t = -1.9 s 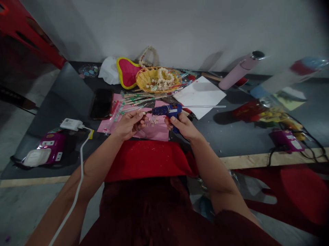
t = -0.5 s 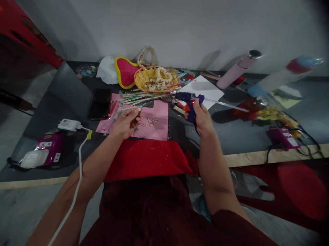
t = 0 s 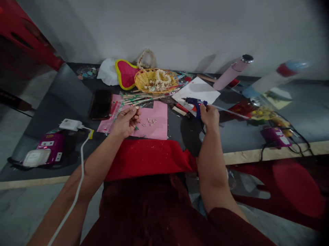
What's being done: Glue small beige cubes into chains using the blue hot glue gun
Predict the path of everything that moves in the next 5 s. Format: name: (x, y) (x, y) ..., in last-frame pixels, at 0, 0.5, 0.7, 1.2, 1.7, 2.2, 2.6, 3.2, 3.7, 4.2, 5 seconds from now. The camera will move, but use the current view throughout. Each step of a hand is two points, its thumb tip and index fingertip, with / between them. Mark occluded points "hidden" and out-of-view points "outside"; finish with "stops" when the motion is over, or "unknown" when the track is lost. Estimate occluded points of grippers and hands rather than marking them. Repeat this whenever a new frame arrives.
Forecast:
short chain of beige cubes: (137, 108) (137, 108) (140, 110) (142, 111) (145, 115) (148, 118) (149, 118) (150, 121) (150, 122) (150, 121) (148, 118)
left hand: (138, 108)/(138, 108) (138, 108)/(139, 109) (141, 111)/(141, 111) (143, 112)/(143, 112) (146, 115)/(146, 115) (150, 118)/(150, 119) (150, 118)/(150, 120) (150, 120)/(149, 123) (151, 121)/(150, 124) (151, 122)/(152, 123) (149, 118)/(148, 120)
right hand: (202, 105)/(202, 110) (160, 119)/(156, 119) (160, 119)/(157, 120) (162, 118)/(157, 117) (159, 117)/(156, 119) (153, 118)/(151, 120) (153, 120)/(152, 121) (156, 120)/(153, 115) (151, 124)/(149, 122) (152, 123)/(149, 122) (194, 103)/(194, 100)

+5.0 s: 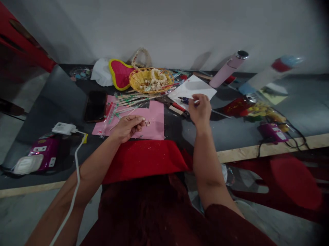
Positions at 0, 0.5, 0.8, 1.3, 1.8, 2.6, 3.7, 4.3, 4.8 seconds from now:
blue hot glue gun: (190, 102) (194, 102) (189, 93) (163, 108) (162, 109) (162, 110) (192, 100) stops
short chain of beige cubes: (143, 119) (141, 117) (140, 115) (137, 113) (137, 114) (136, 112) (137, 113) (139, 114) (142, 118)
left hand: (144, 119)/(144, 121) (142, 117)/(142, 119) (140, 115)/(141, 117) (137, 113)/(137, 115) (137, 114)/(137, 115) (136, 112)/(136, 115) (137, 113)/(138, 114) (139, 114)/(140, 115) (143, 118)/(144, 120)
right hand: (190, 102)/(190, 98) (195, 105)/(197, 110) (189, 99)/(189, 102) (163, 118)/(162, 115) (163, 119)/(162, 116) (162, 119)/(161, 117) (171, 108)/(169, 107) (153, 115)/(152, 117) (146, 117)/(147, 120)

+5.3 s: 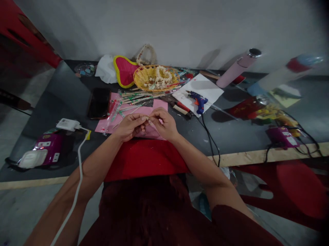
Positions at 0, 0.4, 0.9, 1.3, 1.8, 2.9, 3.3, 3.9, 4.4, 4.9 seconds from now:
blue hot glue gun: (199, 100) (199, 100) (199, 100) (199, 100) (200, 99) (176, 108) (171, 113) (172, 113) (172, 113) (205, 96)
short chain of beige cubes: (147, 118) (147, 120) (149, 122) (150, 122) (146, 119) (142, 116) (143, 116) (143, 115) (141, 113) (140, 111)
left hand: (148, 119)/(148, 120) (147, 120)/(148, 121) (149, 122)/(147, 125) (149, 123)/(148, 124) (146, 119)/(146, 120) (143, 116)/(143, 117) (144, 116)/(143, 118) (144, 116)/(143, 117) (142, 113)/(142, 115) (140, 112)/(141, 114)
right hand: (151, 118)/(150, 119) (151, 121)/(148, 116) (148, 127)/(147, 122) (147, 128)/(146, 121) (200, 101)/(205, 99) (175, 121)/(174, 116) (172, 125)/(170, 120) (172, 126)/(170, 120) (176, 123)/(171, 120) (205, 96)/(204, 104)

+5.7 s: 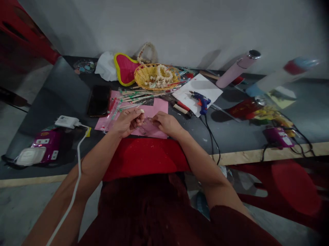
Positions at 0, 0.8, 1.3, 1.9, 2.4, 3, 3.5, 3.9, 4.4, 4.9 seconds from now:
short chain of beige cubes: (142, 111) (149, 118) (150, 119) (150, 119) (149, 121) (150, 119) (138, 107) (140, 109) stops
left hand: (143, 112)/(143, 113) (151, 120)/(150, 120) (151, 120)/(150, 120) (150, 120)/(150, 120) (151, 121)/(148, 125) (149, 119)/(149, 119) (138, 107)/(137, 110) (140, 108)/(140, 111) stops
right hand: (155, 123)/(151, 123) (155, 119)/(153, 121) (155, 120)/(151, 121) (158, 118)/(153, 116) (152, 125)/(148, 121) (152, 124)/(149, 117) (150, 137)/(149, 135) (144, 139)/(142, 138) (158, 118)/(154, 118) (181, 105)/(180, 110)

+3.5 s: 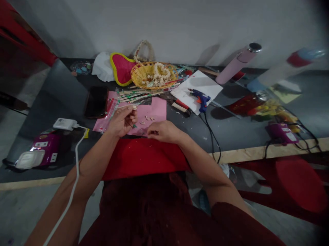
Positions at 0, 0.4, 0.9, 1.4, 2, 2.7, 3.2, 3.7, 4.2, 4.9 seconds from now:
blue hot glue gun: (202, 98) (202, 98) (202, 98) (202, 98) (204, 98) (169, 108) (167, 111) (167, 111) (170, 109) (198, 97)
short chain of beige cubes: (134, 107) (136, 109) (138, 111) (137, 111) (137, 112) (139, 112) (140, 113) (140, 113) (139, 111) (138, 111)
left hand: (134, 106)/(134, 110) (136, 108)/(137, 111) (138, 110)/(138, 112) stops
right hand: (149, 137)/(147, 135) (142, 139)/(140, 138) (156, 118)/(152, 117) (179, 103)/(178, 108) (204, 100)/(206, 104) (166, 120)/(167, 117) (167, 123)/(167, 119) (166, 124)/(167, 120) (173, 116)/(170, 115) (174, 107)/(172, 105)

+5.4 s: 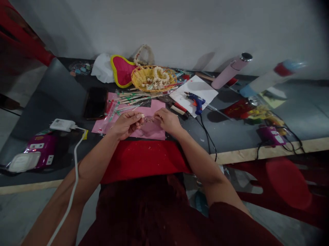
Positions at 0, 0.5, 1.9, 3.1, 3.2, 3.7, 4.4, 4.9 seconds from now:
short chain of beige cubes: (142, 116) (146, 120) (147, 122) (146, 121) (145, 119) (144, 120) (147, 121) (148, 122)
left hand: (142, 116)/(143, 117) (146, 120)/(146, 120) (147, 123)/(146, 125) (147, 121)/(146, 122) (146, 120)/(145, 121) (145, 120)/(144, 120) (147, 122)/(146, 122) (147, 122)/(146, 125)
right hand: (156, 117)/(154, 118) (151, 120)/(147, 121) (147, 125)/(145, 122) (146, 128)/(146, 113) (149, 124)/(150, 111) (158, 116)/(157, 121) (147, 125)/(147, 117) (149, 124)/(148, 122)

